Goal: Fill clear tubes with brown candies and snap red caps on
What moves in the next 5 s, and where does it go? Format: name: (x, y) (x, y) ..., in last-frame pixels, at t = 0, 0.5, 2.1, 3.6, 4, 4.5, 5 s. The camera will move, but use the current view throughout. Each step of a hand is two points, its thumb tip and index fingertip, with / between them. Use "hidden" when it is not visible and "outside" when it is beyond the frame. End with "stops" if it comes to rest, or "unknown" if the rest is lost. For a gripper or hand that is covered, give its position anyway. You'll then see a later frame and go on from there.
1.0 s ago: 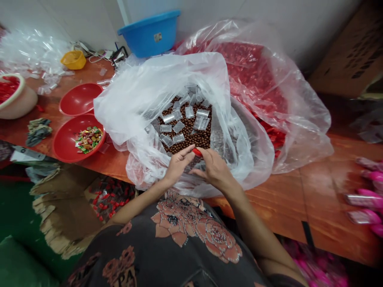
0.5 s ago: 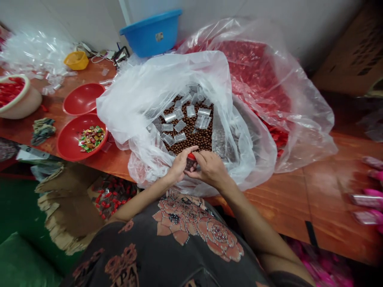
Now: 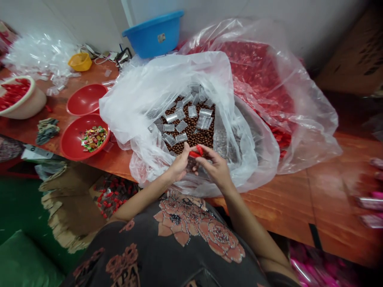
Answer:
clear tube of brown candies: (193, 162) (190, 169) (127, 160) stops
red plastic cap: (196, 152) (190, 162) (127, 153) stops
clear tube of brown candies: hidden hidden (188, 149) (198, 154) (199, 159) stops
red plastic cap: hidden hidden (297, 140) (204, 150) (214, 143) (201, 151) (201, 151)
left hand: (188, 141)/(203, 152) (190, 153)/(199, 155) (187, 152)/(187, 152) (198, 157)/(199, 152) (199, 162)/(199, 157) stops
right hand: (197, 159)/(199, 145) (184, 177)/(186, 157) (291, 143)/(293, 139) (211, 148)/(207, 145) (219, 147)/(215, 143) (209, 151)/(203, 157) (195, 165)/(201, 153)

